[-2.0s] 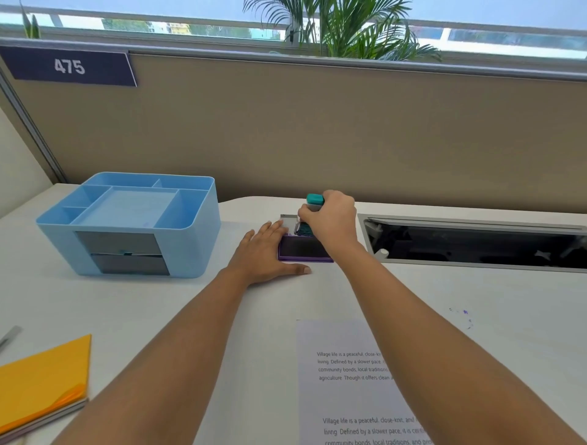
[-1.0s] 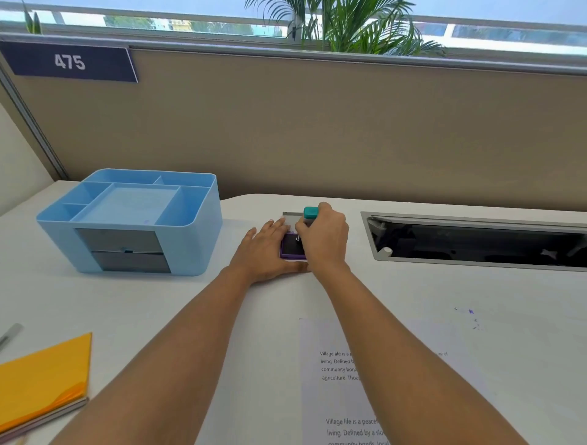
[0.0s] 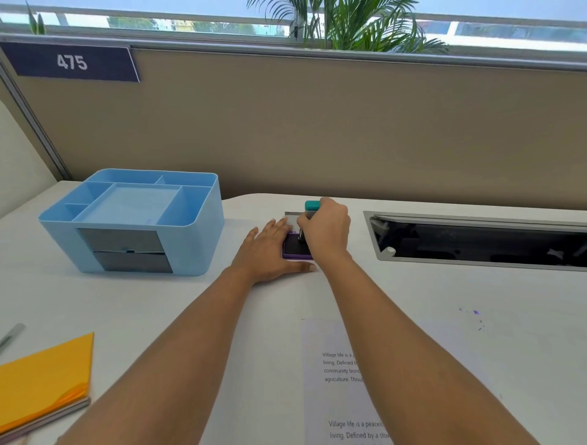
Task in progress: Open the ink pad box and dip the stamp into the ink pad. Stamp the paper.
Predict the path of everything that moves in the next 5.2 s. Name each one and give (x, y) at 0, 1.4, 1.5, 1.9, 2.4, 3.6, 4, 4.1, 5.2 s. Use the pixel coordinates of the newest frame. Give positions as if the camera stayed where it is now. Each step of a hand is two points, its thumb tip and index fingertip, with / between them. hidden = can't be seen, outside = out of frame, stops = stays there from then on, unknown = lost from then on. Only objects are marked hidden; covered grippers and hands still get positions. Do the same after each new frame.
teal rubber stamp: (310, 223) (311, 221) (314, 215) (309, 221) (308, 218) (308, 223) (310, 219) (311, 218) outside
left hand: (313, 260)/(294, 220) (313, 262)/(294, 222) (314, 263)/(294, 222) (313, 261)/(294, 220) (314, 262)/(293, 220) (314, 262)/(295, 219) (314, 263)/(293, 218) (313, 263)/(291, 217) outside/(278, 390)
right hand: (306, 211)/(316, 209) (309, 207)/(320, 206) (309, 201)/(320, 201) (305, 208)/(316, 205) (303, 204)/(314, 203) (305, 210)/(315, 207) (306, 206)/(316, 205) (308, 205)/(317, 206) (492, 415)/(523, 437)

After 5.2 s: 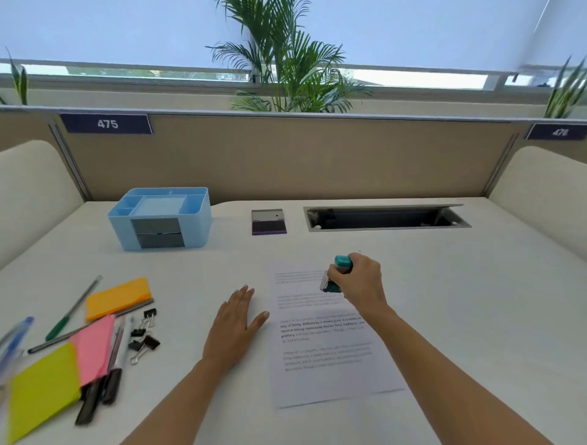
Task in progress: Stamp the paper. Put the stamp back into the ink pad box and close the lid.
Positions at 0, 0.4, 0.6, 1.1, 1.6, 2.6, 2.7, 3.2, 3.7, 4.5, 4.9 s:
teal rubber stamp: (338, 274) (385, 331) (392, 351) (397, 362) (391, 370) (389, 366) (392, 372) (389, 366) (389, 366) (382, 332) (327, 270)
left hand: (266, 309)/(252, 285) (284, 356)/(276, 321) (282, 352)/(276, 320) (285, 356)/(276, 322) (285, 356)/(277, 322) (285, 357)/(276, 324) (285, 356)/(276, 323) (285, 357)/(276, 323) (285, 357)/(276, 323) (282, 352)/(277, 323) (262, 294)/(258, 288)
right hand: (331, 263)/(341, 268) (378, 318)/(392, 329) (385, 339)/(403, 353) (390, 347)/(410, 365) (385, 358)/(404, 372) (383, 352)/(406, 368) (386, 359)/(411, 378) (383, 355)/(403, 368) (384, 352)/(406, 367) (376, 321)/(392, 333) (322, 260)/(330, 263)

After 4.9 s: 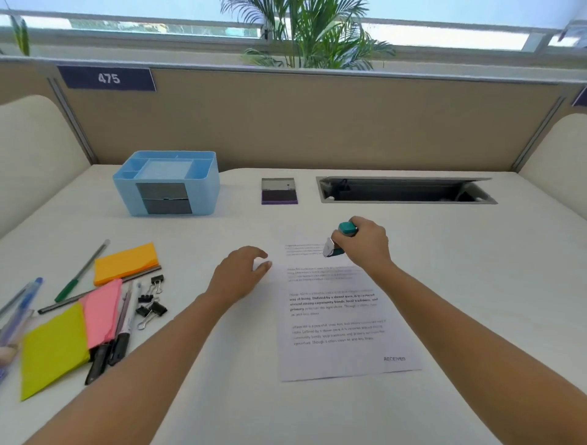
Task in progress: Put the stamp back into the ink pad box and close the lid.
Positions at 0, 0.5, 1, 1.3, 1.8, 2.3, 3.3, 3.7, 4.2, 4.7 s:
teal rubber stamp: (339, 239) (312, 191) (312, 189) (311, 187) (314, 186) (315, 186) (292, 187) stops
left hand: (270, 261)/(266, 255) (262, 192)/(259, 192) (266, 176)/(267, 178) (262, 176)/(265, 177) (262, 168)/(267, 167) (279, 190)/(275, 188) stops
right hand: (334, 229)/(343, 232) (310, 188)/(318, 188) (309, 185)/(317, 189) (309, 185)/(317, 187) (312, 183)/(319, 186) (313, 183)/(319, 187) (286, 188)/(297, 189) stops

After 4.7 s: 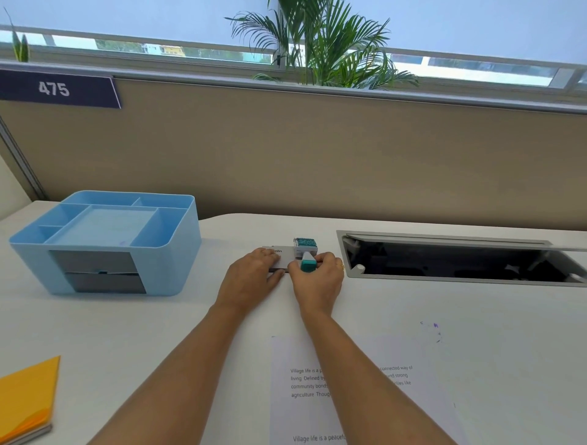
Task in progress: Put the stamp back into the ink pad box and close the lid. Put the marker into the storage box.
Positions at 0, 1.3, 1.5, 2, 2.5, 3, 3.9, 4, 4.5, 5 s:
left hand: (284, 265)/(278, 246) (174, 403)/(184, 379) (76, 435)/(108, 396) outside outside outside outside outside outside outside
right hand: (295, 260)/(314, 259) (198, 381)/(194, 369) (126, 441)/(147, 416) outside outside outside outside outside outside outside

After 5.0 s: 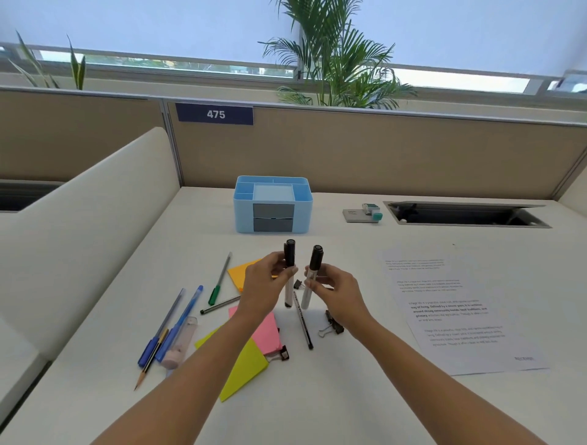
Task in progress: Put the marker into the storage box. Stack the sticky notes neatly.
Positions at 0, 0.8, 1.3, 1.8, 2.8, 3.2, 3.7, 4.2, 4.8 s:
white marker with black cap: (290, 273) (278, 273) (289, 225) (303, 166) (296, 188) stops
white marker with black cap: (312, 276) (287, 274) (297, 227) (310, 168) (305, 188) stops
yellow-green sticky note pad: (235, 362) (235, 362) (235, 362) (235, 362) (235, 362) (235, 362) (235, 362) (278, 347) (268, 339)
pink sticky note pad: (262, 330) (262, 330) (262, 330) (262, 330) (262, 330) (262, 330) (262, 330) (296, 315) (303, 308)
black binder clip: (253, 296) (253, 296) (253, 296) (253, 296) (253, 296) (253, 296) (253, 296) (270, 293) (273, 293)
black binder clip: (283, 353) (283, 353) (283, 353) (283, 353) (283, 353) (283, 353) (283, 353) (304, 349) (330, 345)
left hand: (294, 266)/(291, 257) (286, 265)/(282, 254) (270, 198)/(269, 201) (277, 213)/(267, 191) (276, 213)/(267, 189) (278, 218)/(265, 188) (245, 263)/(239, 254) (253, 332)/(242, 307) (251, 344)/(243, 306)
right hand: (307, 277)/(305, 268) (278, 273)/(277, 266) (289, 225)/(288, 218) (305, 166)/(305, 164) (303, 191)/(304, 184) (295, 200)/(293, 193) (246, 294)/(248, 283) (285, 326)/(294, 291) (302, 308)/(310, 274)

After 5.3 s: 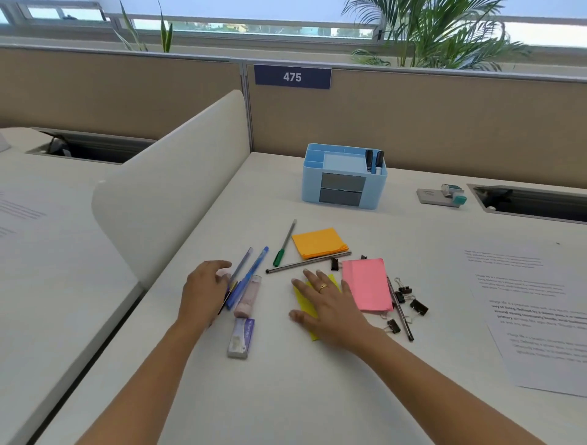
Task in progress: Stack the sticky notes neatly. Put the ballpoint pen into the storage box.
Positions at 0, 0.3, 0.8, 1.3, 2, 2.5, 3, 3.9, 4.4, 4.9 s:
yellow-green sticky note pad: (318, 306) (335, 311) stops
clear ballpoint pen with dark blue cap: (233, 276) (233, 280) (231, 281) (240, 257) (296, 220) (323, 163) (312, 145) (308, 154) stops
translucent blue ballpoint pen: (247, 278) (247, 278) (249, 279) (279, 246) (301, 220) (328, 161) (316, 145) (322, 156) stops
silver pencil with black end: (308, 262) (308, 262) (308, 262) (308, 262) (308, 262) (308, 262) (308, 262) (308, 262) (328, 256) (330, 261)
short black and gold pencil: (223, 304) (224, 304) (242, 302) stops
left hand: (223, 272)/(229, 263) (213, 276)/(236, 268) (218, 286)/(228, 281) (240, 260)/(242, 252) (297, 221)/(300, 209) (306, 178)/(306, 163) (305, 184)/(308, 158) (312, 197)/(313, 185) (326, 260)/(320, 252) (317, 259)/(316, 258)
right hand: (290, 308)/(293, 277) (307, 284)/(307, 269) (264, 265)/(252, 268) (283, 249)/(278, 244) (298, 226)/(294, 220) (322, 169)/(319, 166) (312, 150)/(311, 150) (318, 170)/(316, 162) (347, 234)/(343, 233) (403, 271)/(404, 270)

